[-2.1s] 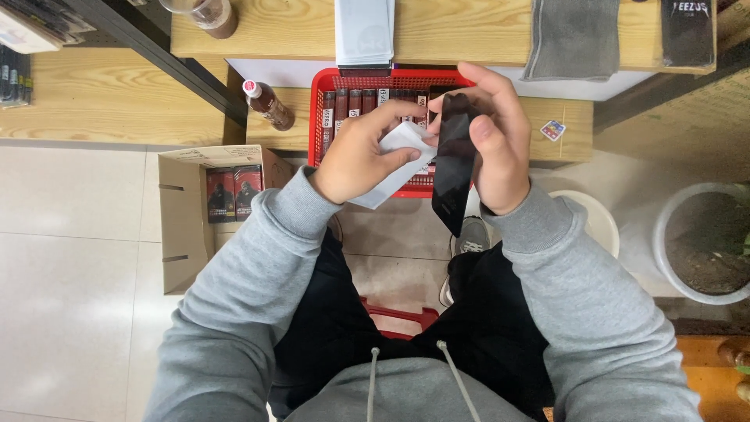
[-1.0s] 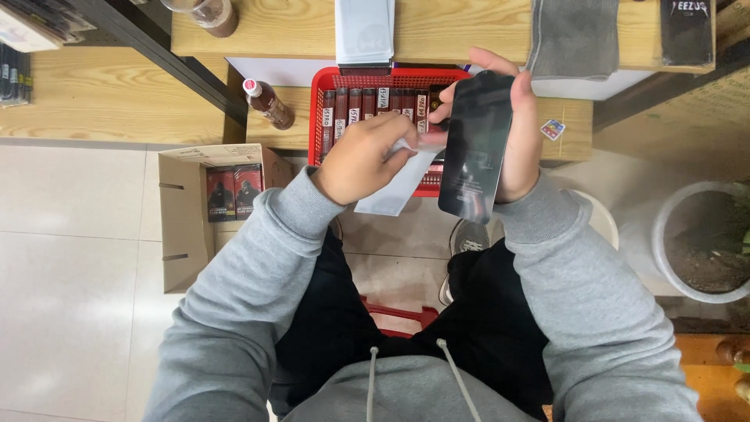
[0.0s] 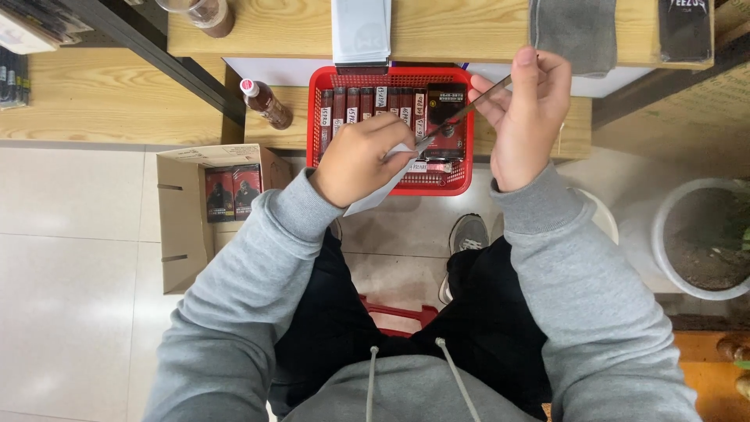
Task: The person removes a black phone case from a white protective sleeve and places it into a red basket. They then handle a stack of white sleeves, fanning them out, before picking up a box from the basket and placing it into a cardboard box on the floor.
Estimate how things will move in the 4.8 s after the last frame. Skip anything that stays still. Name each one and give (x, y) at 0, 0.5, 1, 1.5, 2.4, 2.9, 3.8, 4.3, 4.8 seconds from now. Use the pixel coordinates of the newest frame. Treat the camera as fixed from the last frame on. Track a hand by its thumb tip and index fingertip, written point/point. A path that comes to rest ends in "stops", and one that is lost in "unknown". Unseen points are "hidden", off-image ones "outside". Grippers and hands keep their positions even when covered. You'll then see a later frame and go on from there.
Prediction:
black glass screen protector: (469, 108) (466, 108) (461, 111) (449, 117) (441, 120) (449, 123) (418, 110) hidden hidden
single white protective sleeve: (384, 188) (383, 194) (386, 185) (374, 192) (379, 186) (379, 200) (380, 181) (371, 172) (371, 172)
left hand: (412, 150)/(407, 150) (411, 148)/(402, 151) (412, 152)/(409, 139) (413, 148)/(398, 126) (416, 146)/(403, 129) (424, 155)/(423, 141) (406, 120)/(402, 123) (399, 111)/(402, 116) (405, 110)/(416, 115)
right hand: (528, 51)/(523, 60) (511, 52)/(520, 64) (495, 57)/(509, 70) (484, 56)/(494, 78) (451, 79)/(470, 84) (477, 64)/(489, 72) (444, 94)/(421, 81) (414, 126)/(403, 112) (410, 133)/(407, 127)

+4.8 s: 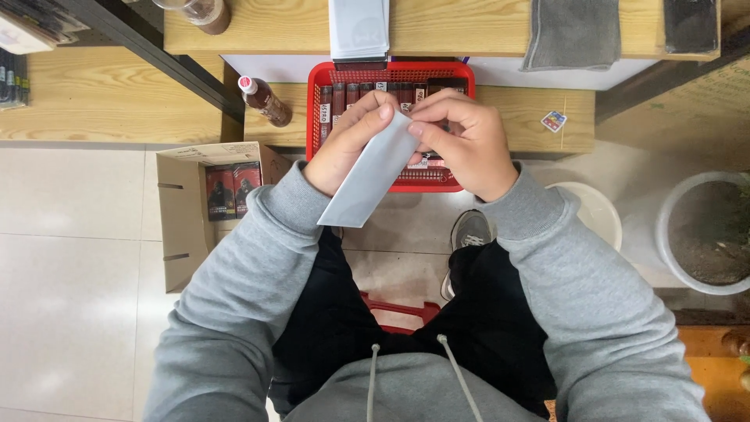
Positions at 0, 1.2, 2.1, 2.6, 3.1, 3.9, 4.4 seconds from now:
single white protective sleeve: (370, 171) (367, 105) (387, 189) (404, 166) (396, 91) (374, 34) (360, 6)
left hand: (404, 108)/(415, 113) (353, 82)/(358, 110) (399, 111)/(389, 140) (400, 110)/(394, 126) (375, 90)/(371, 88) (361, 52)/(367, 66) (346, 19)/(345, 5)
right hand: (410, 130)/(406, 125) (372, 169)/(368, 184) (402, 140)/(406, 166) (421, 106)/(423, 130) (399, 134)/(390, 136) (401, 138)/(422, 158) (414, 146)/(413, 139)

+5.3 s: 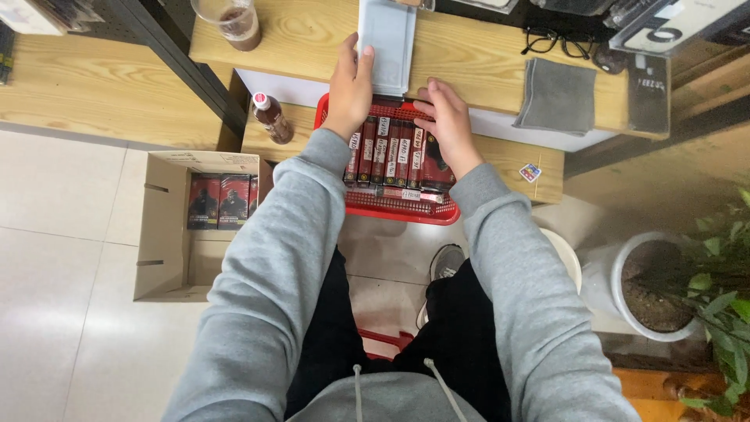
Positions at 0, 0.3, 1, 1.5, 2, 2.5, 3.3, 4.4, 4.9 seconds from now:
stack of white sleeves: (386, 45) (393, 24) (429, 55) (500, 20) (494, 15) (493, 26) (508, 37) (406, 205) (401, 200)
left hand: (366, 48)/(355, 34) (373, 46)/(368, 42) (415, 73)/(388, 41) (454, 72)/(444, 28) (461, 62)/(442, 18) (465, 69)/(448, 34) (446, 50)/(439, 50) (410, 212)/(423, 175) (397, 208)/(408, 164)
right hand: (433, 83)/(427, 79) (425, 62)/(413, 68) (439, 93)/(434, 90) (467, 77)/(476, 56) (468, 66)/(489, 40) (464, 68)/(480, 45) (457, 78)/(462, 72) (405, 245)/(401, 250) (407, 235)/(404, 253)

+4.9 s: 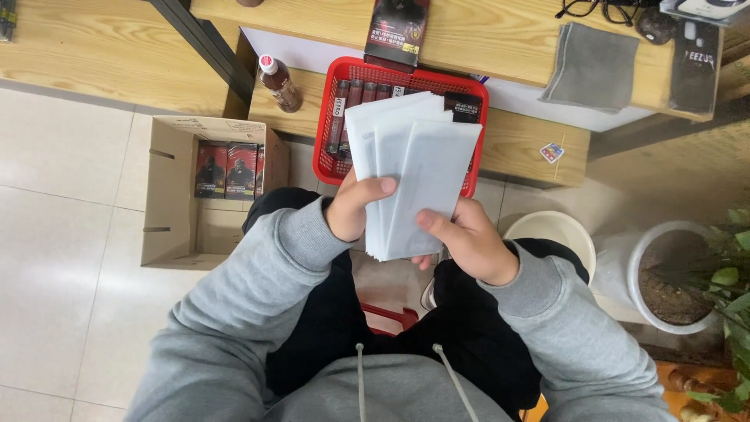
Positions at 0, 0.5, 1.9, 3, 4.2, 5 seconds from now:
stack of white sleeves: (411, 176) (410, 165) (413, 150) (419, 128) (425, 115) (446, 102)
left hand: (406, 184)/(422, 137) (414, 165)/(412, 122) (373, 146)/(387, 102) (367, 128)/(355, 90) (358, 121)/(347, 91) (371, 122)/(368, 99)
right hand: (417, 214)/(412, 234) (423, 201)/(414, 223) (446, 181)/(427, 198) (473, 166)/(446, 181) (494, 155)/(458, 165) (524, 145)/(485, 143)

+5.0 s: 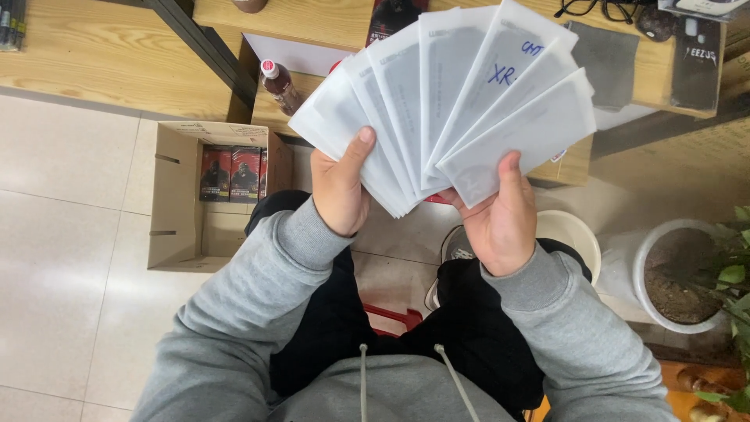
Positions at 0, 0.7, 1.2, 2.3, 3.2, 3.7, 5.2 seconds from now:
stack of white sleeves: (443, 103) (465, 100) (486, 98) (425, 148) (491, 14) (480, 9) (460, 18)
left hand: (368, 125)/(365, 102) (379, 119)/(376, 108) (396, 127)/(373, 104) (437, 165)/(424, 141) (508, 43)/outside (479, 22)/outside (498, 44)/(447, 15)
right hand: (521, 145)/(483, 143) (542, 149)/(510, 140) (564, 144)/(530, 132) (418, 189)/(473, 121) (450, 52)/(453, 36) (454, 34)/(460, 19) (458, 72)/(467, 68)

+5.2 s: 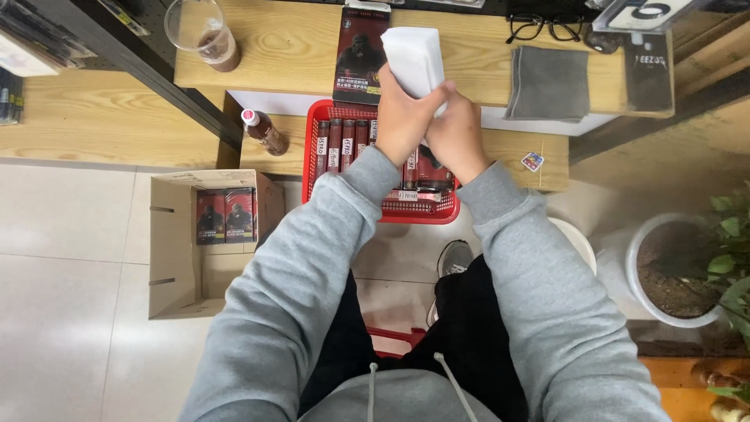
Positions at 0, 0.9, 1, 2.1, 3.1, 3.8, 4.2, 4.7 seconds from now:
stack of white sleeves: (415, 63) (485, 106) (480, 110) (491, 118) (469, 123) (407, 151) hidden hidden
red and black gorilla box: (360, 56) (420, 96) (413, 107) (401, 189) (389, 191) (395, 183) (388, 181) (398, 214)
left hand: (450, 84)/(403, 61) (411, 158)/(402, 135) (411, 172)/(400, 131) (389, 191)/(397, 151) (399, 179)/(382, 149) (396, 169)/(369, 147) (377, 154)/(356, 123) (392, 164)/(391, 156)
right hand: (421, 109)/(429, 105) (456, 119)/(455, 105) (456, 133)/(455, 110) (458, 156)/(459, 106) (421, 167)/(428, 142) (423, 163)/(426, 140) (423, 162)/(453, 100) (424, 182)/(431, 155)

